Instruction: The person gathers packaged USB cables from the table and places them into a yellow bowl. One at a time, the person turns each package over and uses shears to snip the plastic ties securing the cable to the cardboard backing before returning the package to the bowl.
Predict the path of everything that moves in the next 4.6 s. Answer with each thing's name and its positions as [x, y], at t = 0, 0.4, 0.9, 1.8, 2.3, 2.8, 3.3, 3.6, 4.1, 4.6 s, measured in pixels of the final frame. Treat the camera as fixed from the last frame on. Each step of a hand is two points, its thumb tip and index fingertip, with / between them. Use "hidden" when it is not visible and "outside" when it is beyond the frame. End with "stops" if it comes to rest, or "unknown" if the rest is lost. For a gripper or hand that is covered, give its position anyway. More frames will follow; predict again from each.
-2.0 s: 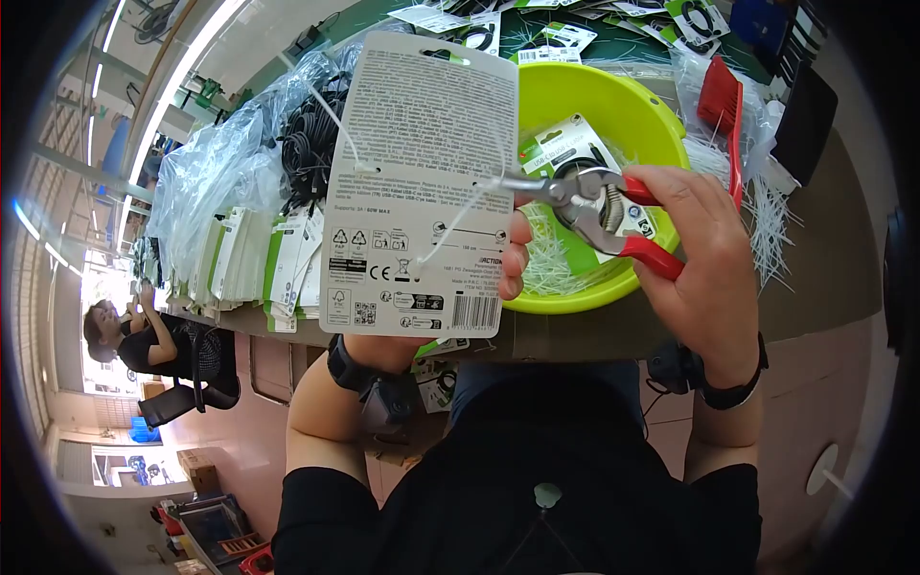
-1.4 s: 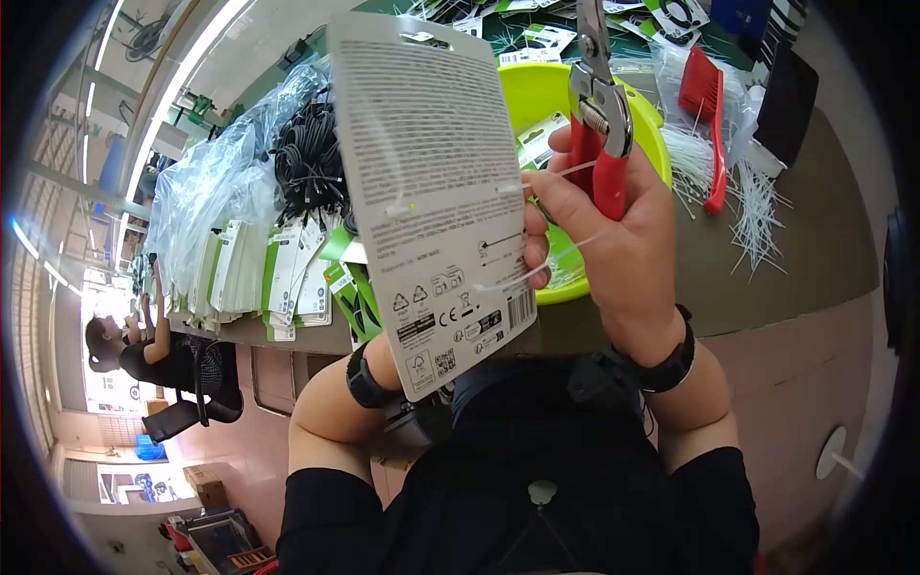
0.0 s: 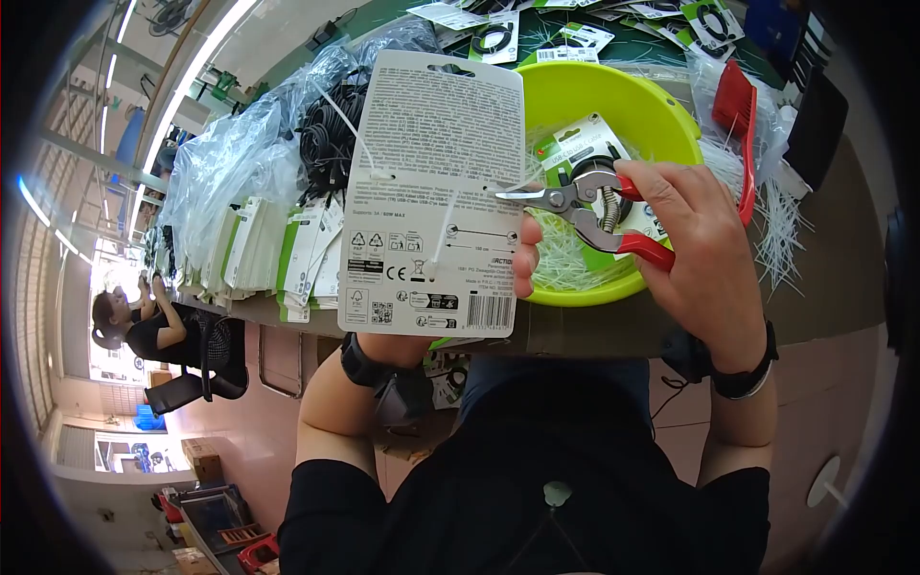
red-handled shears: [592, 206] [651, 144] [565, 182] [598, 167] [552, 231] [597, 198] [552, 214] [550, 201] [478, 189] [668, 106]
carded USB cable package: [436, 196] [454, 190] [479, 202] [444, 188] [431, 177] [413, 154] [373, 142] [386, 127] [423, 131] [329, 236]
left hand: [387, 192]/[513, 196] [404, 179]/[541, 189] [431, 184]/[554, 218] [439, 182]/[529, 186] [416, 182]/[496, 147] [382, 159]/[402, 131] [392, 180]/[379, 140] [414, 186]/[387, 141] [424, 174]/[425, 133] [293, 223]/[305, 200]
right hand: [650, 240]/[628, 167] [673, 196]/[671, 115] [628, 208]/[607, 137] [631, 225]/[616, 145] [616, 252]/[590, 187] [651, 228]/[637, 161] [614, 243]/[590, 175] [620, 225]/[593, 152] [541, 219]/[527, 156] [625, 169]/[633, 125]

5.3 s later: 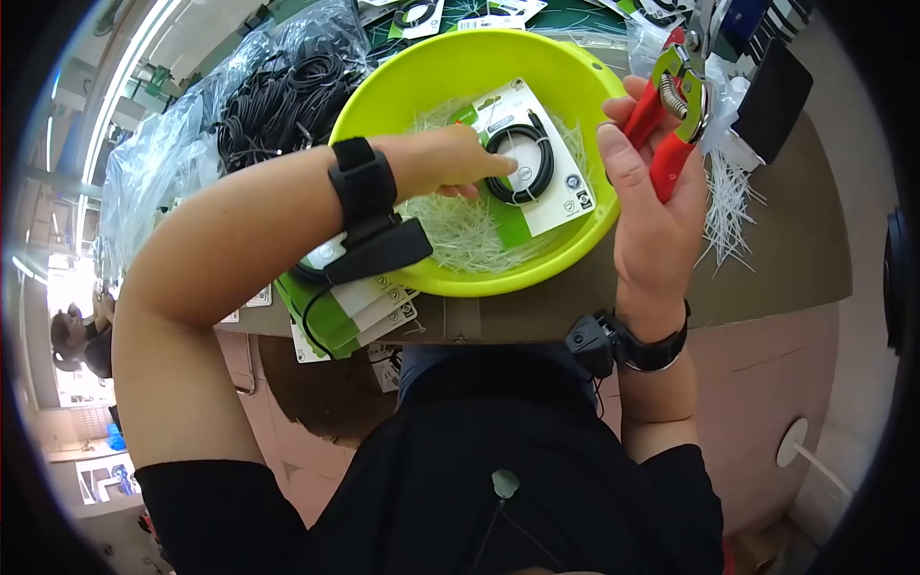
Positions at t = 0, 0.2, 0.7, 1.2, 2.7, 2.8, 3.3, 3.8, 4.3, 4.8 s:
red-handled shears: [676, 93] [684, 99] [642, 104] [500, 188] [484, 133] [480, 139] [425, 208] [508, 163] [433, 209] [399, 161]
carded USB cable package: [523, 161] [524, 144] [370, 71] [247, 183] [281, 188] [259, 183] [246, 184] [248, 153] [176, 176] [172, 179]
left hand: [512, 182]/[476, 186] [498, 153]/[469, 158] [331, 67]/[351, 60] [242, 153]/[382, 148] [282, 163]/[410, 163] [278, 159]/[399, 144] [272, 166]/[370, 113] [249, 135]/[272, 105] [252, 170]/[235, 113] [246, 150]/[254, 93]
right hand: [613, 135]/[632, 84] [615, 143]/[640, 92] [588, 159]/[618, 89] [564, 229]/[552, 145] [530, 207]/[498, 114] [538, 200]/[511, 102] [513, 222]/[474, 155] [571, 212]/[549, 121] [510, 239]/[469, 165] [427, 232]/[407, 162]

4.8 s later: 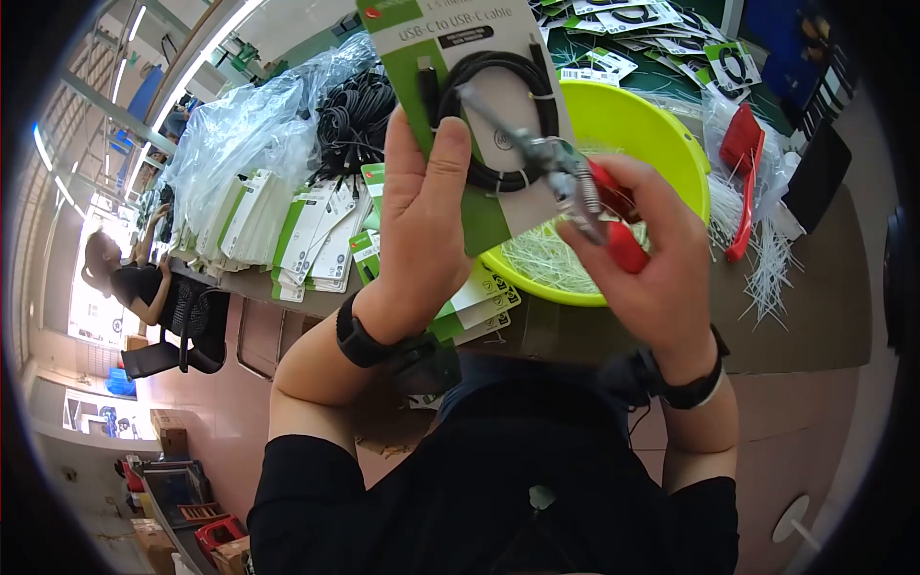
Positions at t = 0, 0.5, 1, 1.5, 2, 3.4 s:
red-handled shears: [568, 180] [472, 257] [466, 304] [469, 313] [513, 271] [515, 249]
carded USB cable package: [474, 118] [450, 126] [407, 254] [408, 240] [455, 231] [436, 235]
stack of carded USB cable packages: [460, 295] [460, 295] [460, 295] [440, 257] [445, 264] [452, 244]
left hand: [455, 129]/[462, 85] [410, 142]/[397, 102] [366, 225]/[365, 197] [382, 341]/[392, 321] [339, 304]/[338, 292] [367, 294]/[393, 276]
right hand: [575, 240]/[576, 182] [534, 230]/[514, 198] [444, 365]/[451, 279] [455, 330]/[442, 270] [491, 309]/[496, 250] [492, 306]/[499, 243]

